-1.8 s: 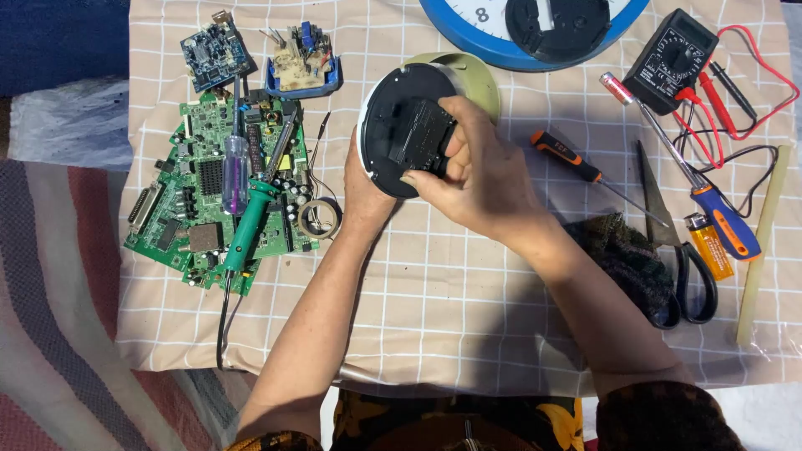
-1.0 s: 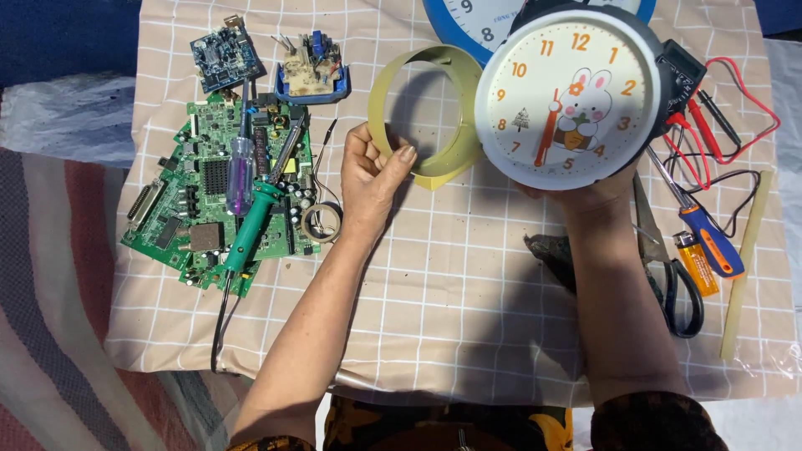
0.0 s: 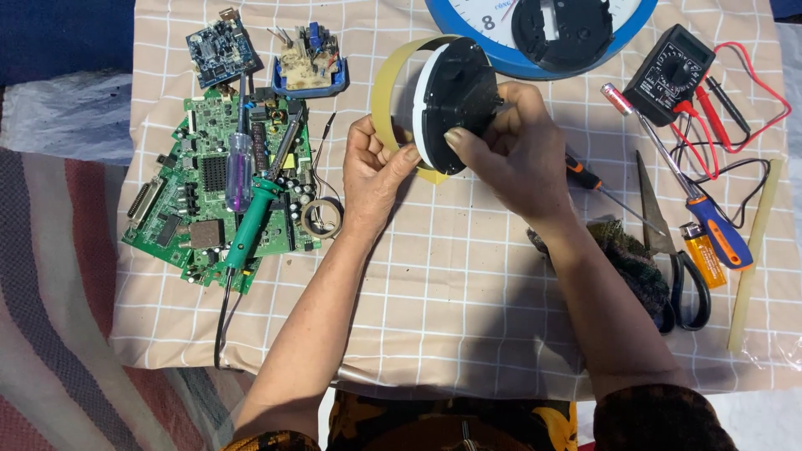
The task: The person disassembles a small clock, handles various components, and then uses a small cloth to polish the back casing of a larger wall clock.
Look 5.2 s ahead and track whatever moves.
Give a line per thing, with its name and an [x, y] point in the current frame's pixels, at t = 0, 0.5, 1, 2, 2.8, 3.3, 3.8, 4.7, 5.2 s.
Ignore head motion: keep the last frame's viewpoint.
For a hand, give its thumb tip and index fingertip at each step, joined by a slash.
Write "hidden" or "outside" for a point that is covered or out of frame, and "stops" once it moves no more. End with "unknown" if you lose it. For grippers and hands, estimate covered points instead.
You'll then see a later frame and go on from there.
bunny clock dial with black back: [456, 105] [451, 111] [556, 104] [555, 126] stops
yellow round clock housing: [424, 106] [426, 113] [435, 115] [444, 123] [429, 141] [438, 138] [433, 136] [439, 134] [450, 129]
left hand: [416, 150]/[390, 118] [409, 140]/[393, 126] [402, 134]/[391, 131] [413, 154]/[400, 130] [404, 146]/[382, 121] [417, 173]/[393, 114] [421, 159]/[395, 116] [418, 159]/[406, 124] [369, 135]/[421, 121]
right hand: [456, 137]/[482, 102] [457, 130]/[474, 108] [553, 118]/[593, 110] [464, 148]/[479, 116] [446, 180]/[457, 138] [460, 169]/[468, 142] [453, 173]/[461, 144] [456, 165]/[476, 142] [465, 171]/[476, 143]

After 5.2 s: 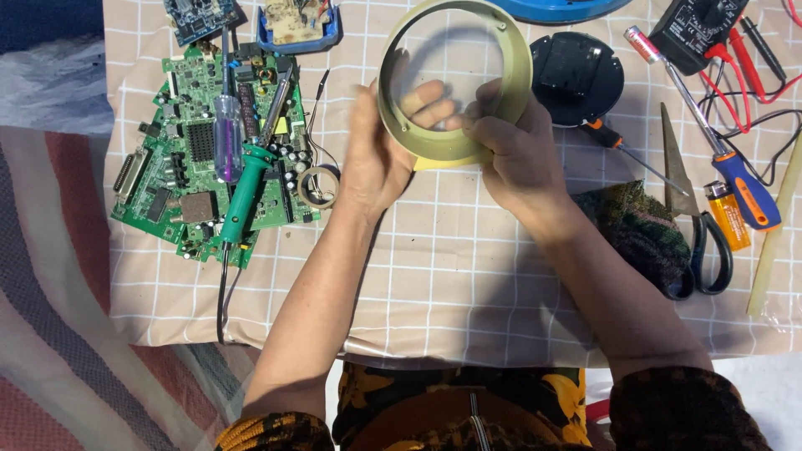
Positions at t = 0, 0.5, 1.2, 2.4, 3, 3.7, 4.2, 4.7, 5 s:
yellow round clock housing: [454, 83] [434, 100] [438, 99] [454, 119] [457, 133] stops
left hand: [362, 93]/[421, 75] [339, 87]/[421, 69] [350, 86]/[432, 72] [372, 78]/[406, 81] [418, 99]/[425, 75] [414, 96]/[425, 79] stops
right hand: [470, 132]/[483, 99] [458, 130]/[452, 113] [470, 125]/[495, 55] [495, 99]/[495, 112] [502, 96]/[486, 85] [481, 110]/[480, 116] [486, 104]/[496, 122] [475, 104]/[493, 119] [475, 104]/[489, 104]

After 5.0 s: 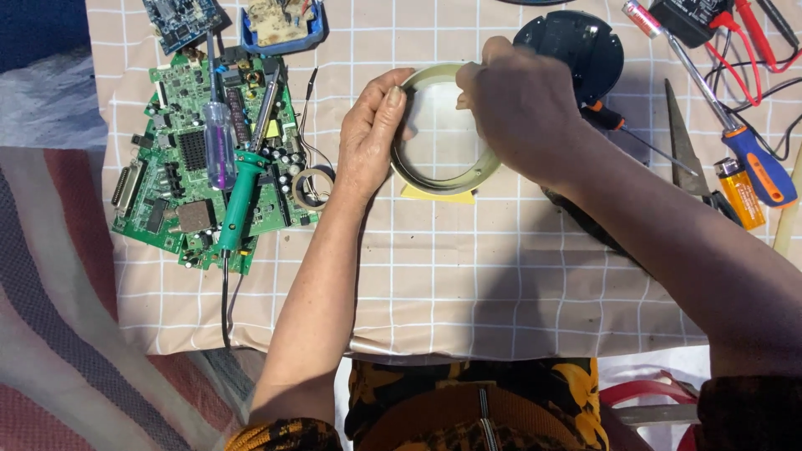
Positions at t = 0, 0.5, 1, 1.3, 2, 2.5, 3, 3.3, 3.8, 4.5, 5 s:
yellow round clock housing: [445, 129] [448, 127] [443, 125] [444, 131] [451, 109] [440, 114] [439, 110] [443, 107] [431, 103] [411, 86] [412, 82]
left hand: [397, 93]/[411, 74] [398, 91]/[410, 72] [414, 126]/[387, 45] [412, 124]/[367, 34] [320, 81]/[400, 67] [345, 86]/[421, 59] [348, 84]/[440, 62] [356, 84]/[444, 63] [343, 84]/[430, 56] [319, 90]/[401, 48] [323, 86]/[405, 51]
right hand: [468, 96]/[483, 95] [513, 72]/[519, 41] [474, 145]/[478, 91] [481, 154]/[480, 95] [471, 130]/[479, 90] [455, 120]/[457, 87] [474, 99]/[456, 63] [478, 100]/[459, 52] [477, 83]/[467, 52] [531, 70]/[586, 2] [571, 66]/outside

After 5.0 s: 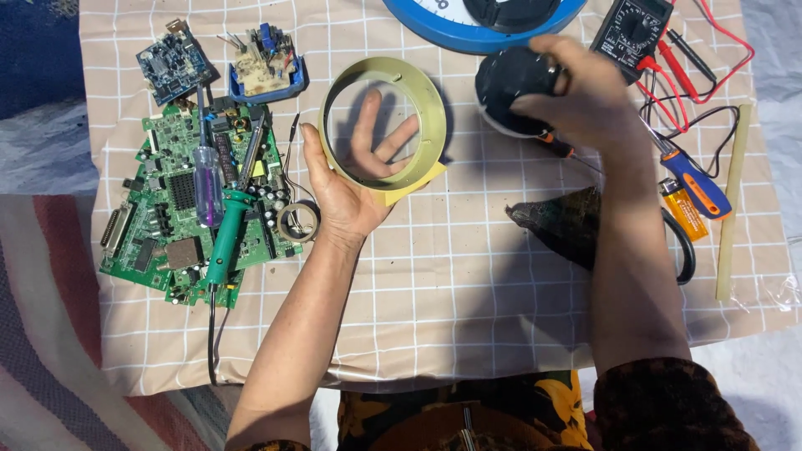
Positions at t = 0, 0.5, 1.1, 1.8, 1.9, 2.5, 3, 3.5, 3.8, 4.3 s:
bunny clock dial with black back: [521, 91] [606, 28] [596, 42] [513, 75] [438, 112] [419, 114] [406, 132] [411, 138] stops
yellow round clock housing: [383, 124] [387, 126] [386, 127] [387, 126] [387, 127] [382, 128] [386, 133] [397, 139] stops
left hand: [304, 130]/[376, 98] [308, 134]/[381, 101] [304, 130]/[377, 97] [309, 131]/[382, 98] [311, 131]/[384, 99] [310, 130]/[386, 97] [322, 135]/[385, 114] [334, 140]/[393, 118] stops
right hand: [520, 106]/[534, 46] [646, 24]/outside [617, 43]/outside [502, 112]/[518, 68] [463, 130]/[462, 69] [431, 129]/[441, 79] [399, 156]/[428, 93] [394, 167]/[430, 108] [391, 171]/[428, 108] [390, 167]/[422, 106]

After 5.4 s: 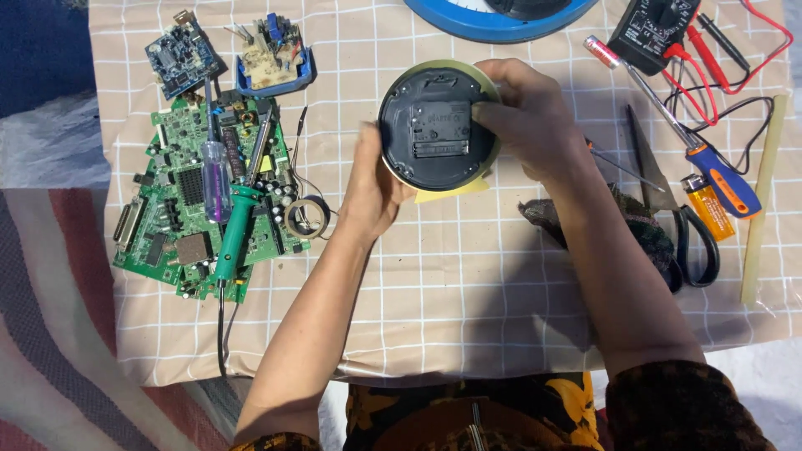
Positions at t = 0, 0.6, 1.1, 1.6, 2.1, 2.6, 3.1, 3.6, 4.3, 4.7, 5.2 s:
bunny clock dial with black back: [437, 129] [438, 138] [435, 142] [431, 143] [433, 145] [438, 151] [438, 146] [436, 155] [450, 90] [446, 96] [431, 173]
yellow round clock housing: [440, 128] [439, 140] [438, 142] [433, 143] [434, 145] [439, 150] [438, 145] [435, 153] [447, 96] [440, 100] [430, 174]
left hand: [369, 126]/[422, 123] [404, 144]/[395, 123] [394, 130]/[396, 130] [389, 137]/[401, 112] [400, 147]/[393, 118] [402, 144]/[398, 115] [390, 136]/[394, 111] [394, 136]/[392, 117] [453, 188]/[367, 88] [320, 124]/[381, 93] [337, 136]/[441, 128]
right hand: [480, 111]/[467, 80] [476, 113]/[463, 80] [441, 141]/[447, 86] [443, 161]/[445, 113] [440, 165]/[443, 123] [447, 169]/[444, 129] [476, 105]/[482, 73] [459, 123]/[450, 105] [491, 81]/[479, 48] [475, 83]/[458, 35] [447, 123]/[436, 107]

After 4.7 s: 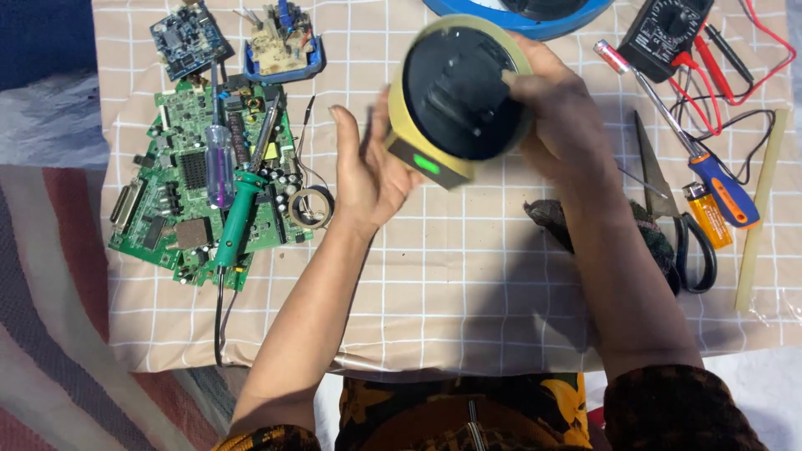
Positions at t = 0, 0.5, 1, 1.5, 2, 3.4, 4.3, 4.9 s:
bunny clock dial with black back: [464, 91] [446, 168] [429, 142] [489, 173] [569, 214] [486, 252] [490, 261] [458, 227]
yellow round clock housing: [457, 95] [445, 169] [418, 146] [487, 153] [571, 216] [476, 261] [474, 254] [458, 229]
left hand: [335, 113]/[395, 85] [352, 126]/[458, 123] [340, 122]/[426, 105] [460, 150]/[432, 77] [582, 310]/[505, 158] [390, 240]/[457, 199] [405, 226]/[456, 209] [386, 200]/[438, 183]
right hand: [495, 80]/[479, 31] [467, 118]/[456, 101] [448, 147]/[455, 112] [496, 174]/[492, 102] [606, 184]/[562, 164] [464, 259]/[486, 205] [485, 228]/[501, 198] [500, 225]/[484, 207]

